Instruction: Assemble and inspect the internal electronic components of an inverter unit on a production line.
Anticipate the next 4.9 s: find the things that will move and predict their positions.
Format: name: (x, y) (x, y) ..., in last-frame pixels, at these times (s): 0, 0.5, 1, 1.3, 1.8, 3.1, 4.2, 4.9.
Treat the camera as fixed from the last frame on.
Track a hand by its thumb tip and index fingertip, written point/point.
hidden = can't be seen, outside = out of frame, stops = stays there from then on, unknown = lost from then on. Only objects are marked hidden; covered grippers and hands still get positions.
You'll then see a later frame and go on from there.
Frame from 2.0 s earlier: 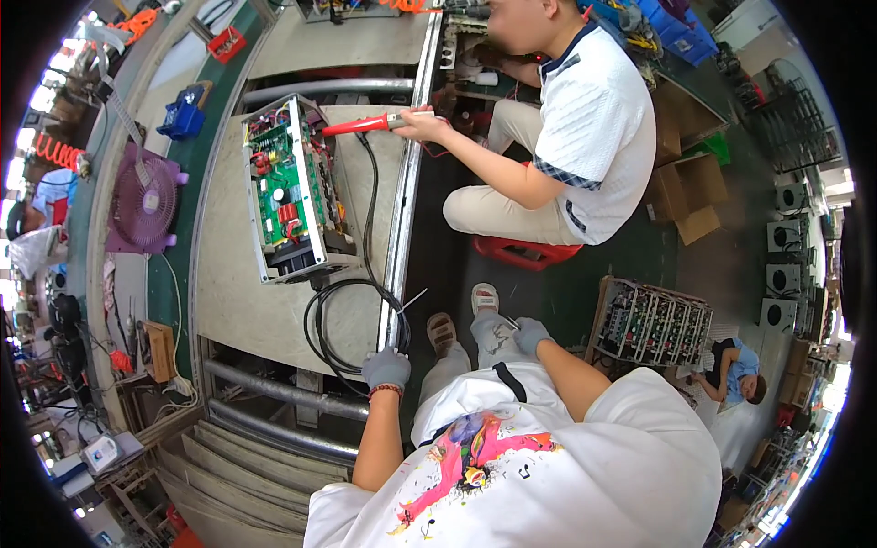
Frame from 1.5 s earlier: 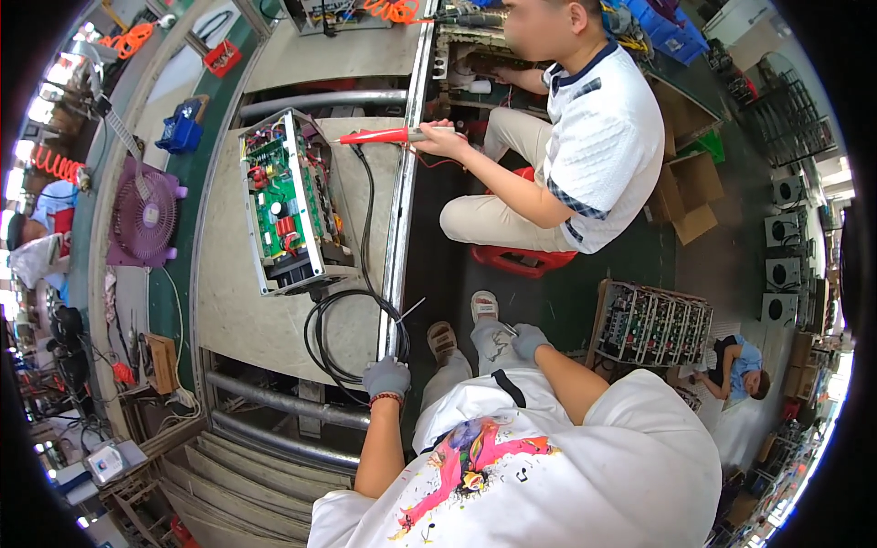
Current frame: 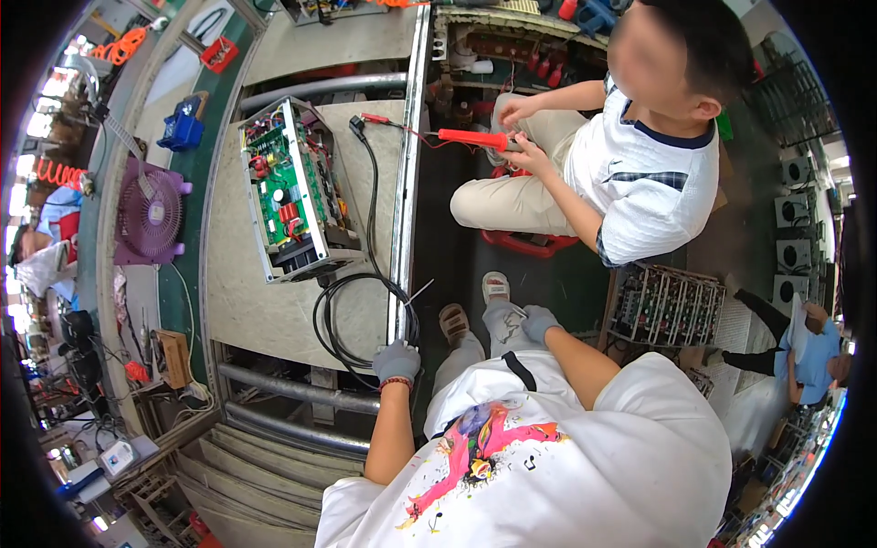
metal tweezers: (519, 311) (519, 312) (519, 311) (517, 314) (518, 317) hidden (501, 343) (504, 348)
right hand: (524, 319)/(523, 316) (523, 319)/(524, 316) (523, 321)/(521, 317) (522, 322)/(520, 317) (521, 325)/(520, 319) (516, 333)/(512, 333) (508, 347)/(509, 342) (509, 350)/(509, 343)

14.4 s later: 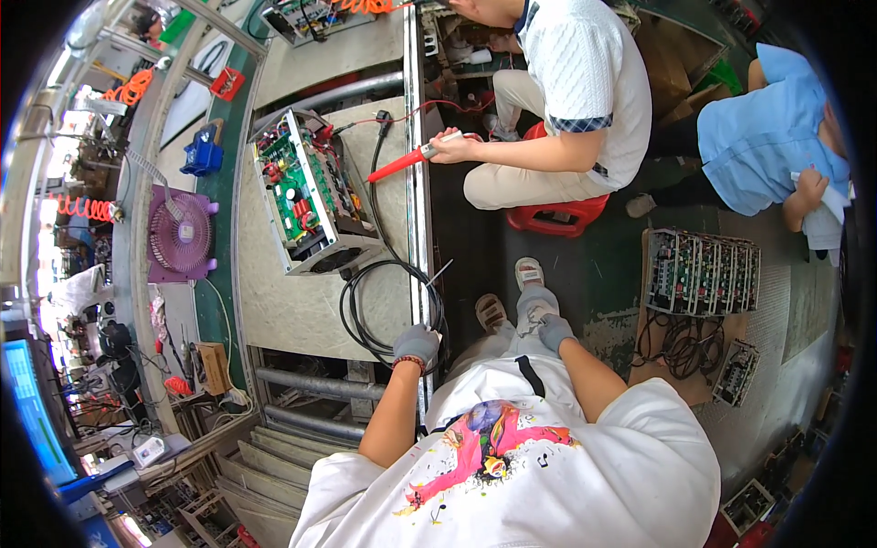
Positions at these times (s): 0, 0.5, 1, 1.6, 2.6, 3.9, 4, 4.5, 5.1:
metal tweezers: (537, 323) (536, 323) (536, 323) (538, 323) (538, 324) (537, 322) (536, 322) (540, 317) (558, 269)
right hand: (542, 326)/(542, 321) (541, 327)/(542, 321) (541, 327)/(542, 322) (542, 327)/(544, 321) (544, 327)/(544, 322) (541, 326)/(542, 320) (540, 326)/(542, 320) (545, 321)/(545, 316) (563, 276)/(565, 276)

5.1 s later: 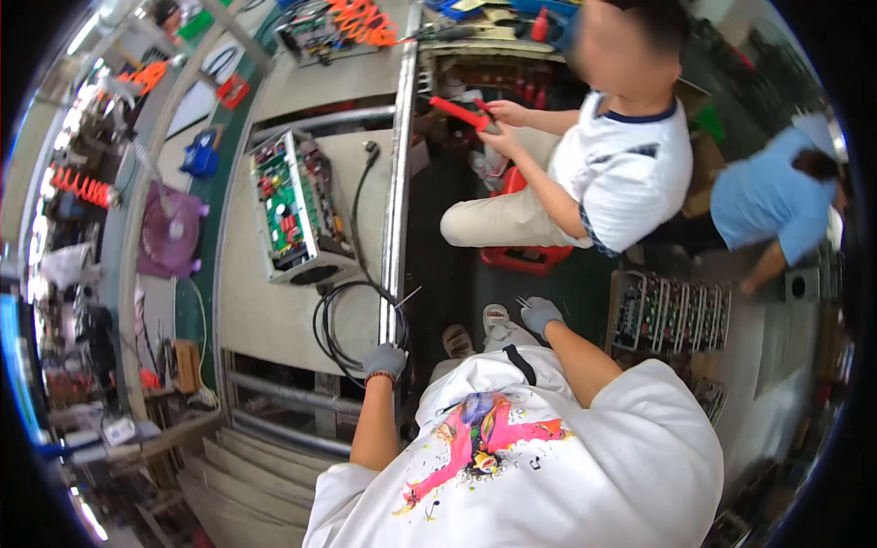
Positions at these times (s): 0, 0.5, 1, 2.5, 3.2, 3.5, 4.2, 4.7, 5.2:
white sheet of black sticker strips: (411, 353) (430, 337) (424, 364) (451, 371) (450, 367) (449, 368) (453, 369) stops
metal tweezers: (522, 303) (482, 259) (406, 337) (413, 337) (410, 337) (410, 337) (416, 335) stops
left hand: (397, 351)/(391, 351) (416, 321)/(425, 315) (402, 352)/(405, 347) (413, 343)/(418, 350) (412, 341)/(417, 352) (410, 341)/(417, 353) (415, 341)/(422, 351) stops
right hand: (526, 309)/(528, 310) (473, 278)/(458, 265) (423, 335)/(408, 326) (427, 338)/(426, 335) (423, 335)/(423, 332) (424, 334)/(424, 334) (428, 334)/(431, 334) stops

